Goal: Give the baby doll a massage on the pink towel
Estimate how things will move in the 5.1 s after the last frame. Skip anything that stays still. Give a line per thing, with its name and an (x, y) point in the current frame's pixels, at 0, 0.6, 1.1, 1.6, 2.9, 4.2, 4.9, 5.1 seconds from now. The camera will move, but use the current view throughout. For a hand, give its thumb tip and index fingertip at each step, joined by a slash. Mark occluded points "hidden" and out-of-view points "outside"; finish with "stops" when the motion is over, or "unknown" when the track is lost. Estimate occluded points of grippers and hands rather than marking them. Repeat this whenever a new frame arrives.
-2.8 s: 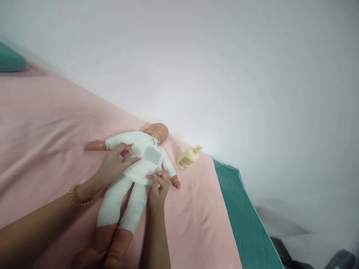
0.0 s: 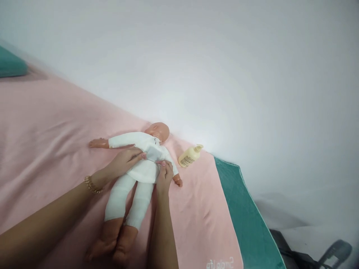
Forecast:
right hand: (164, 161)/(156, 160) (159, 149)/(152, 153) (158, 150)/(154, 148) (156, 150)/(154, 146) (151, 171)/(142, 177) (161, 165)/(152, 167) stops

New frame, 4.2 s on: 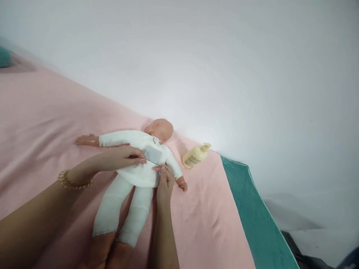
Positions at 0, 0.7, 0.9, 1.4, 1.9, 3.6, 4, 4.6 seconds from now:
right hand: (162, 167)/(152, 169) (162, 167)/(152, 166) (160, 166)/(151, 167) (163, 147)/(156, 149) (159, 150)/(153, 150) (152, 174)/(143, 179) unknown

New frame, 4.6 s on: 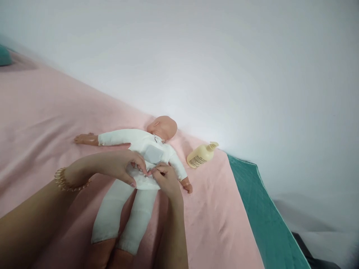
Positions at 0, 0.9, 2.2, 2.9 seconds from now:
left hand: (140, 183)/(147, 175) (148, 162)/(147, 165) (151, 151)/(153, 145) (151, 151)/(154, 142)
right hand: (154, 171)/(147, 178) (161, 160)/(153, 165) (156, 152)/(156, 147) (155, 153)/(158, 145)

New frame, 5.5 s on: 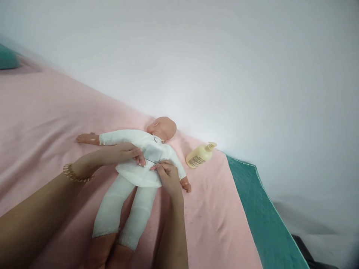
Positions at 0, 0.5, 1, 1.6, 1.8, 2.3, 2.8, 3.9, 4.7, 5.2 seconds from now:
right hand: (157, 164)/(149, 168) (160, 162)/(152, 165) (165, 154)/(160, 151) (162, 150)/(157, 150) (162, 150)/(158, 148) (160, 150)/(156, 147) (158, 150)/(155, 144) (154, 173)/(149, 178) (152, 169)/(146, 173) (154, 166)/(148, 169)

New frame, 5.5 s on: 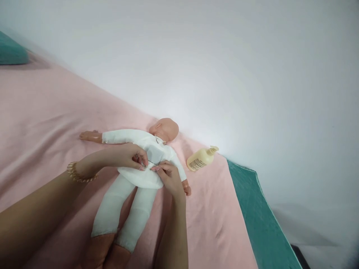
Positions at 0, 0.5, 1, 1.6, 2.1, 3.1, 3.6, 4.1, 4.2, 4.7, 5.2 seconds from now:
left hand: (145, 167)/(145, 166) (148, 158)/(146, 163) (155, 149)/(157, 145) (156, 147)/(155, 144) (155, 148)/(156, 144) (140, 187)/(148, 183) (139, 182)/(145, 179) (142, 177)/(145, 173) (143, 174)/(146, 171) (141, 168)/(146, 165) (147, 159)/(147, 161)
right hand: (155, 166)/(150, 169) (158, 163)/(152, 167) (162, 151)/(159, 148) (162, 147)/(157, 146) (162, 147)/(157, 145) (155, 179)/(155, 193) (153, 177)/(148, 187) unknown

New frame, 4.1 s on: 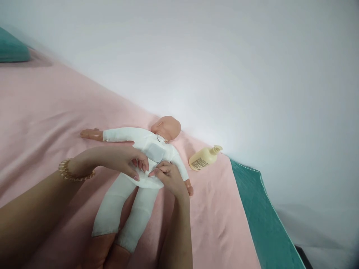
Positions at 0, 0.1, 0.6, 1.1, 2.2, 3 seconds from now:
left hand: (143, 176)/(146, 172) (145, 173)/(147, 170) (142, 167)/(148, 165) (148, 158)/(148, 160) (155, 150)/(156, 147) (155, 150)/(156, 147)

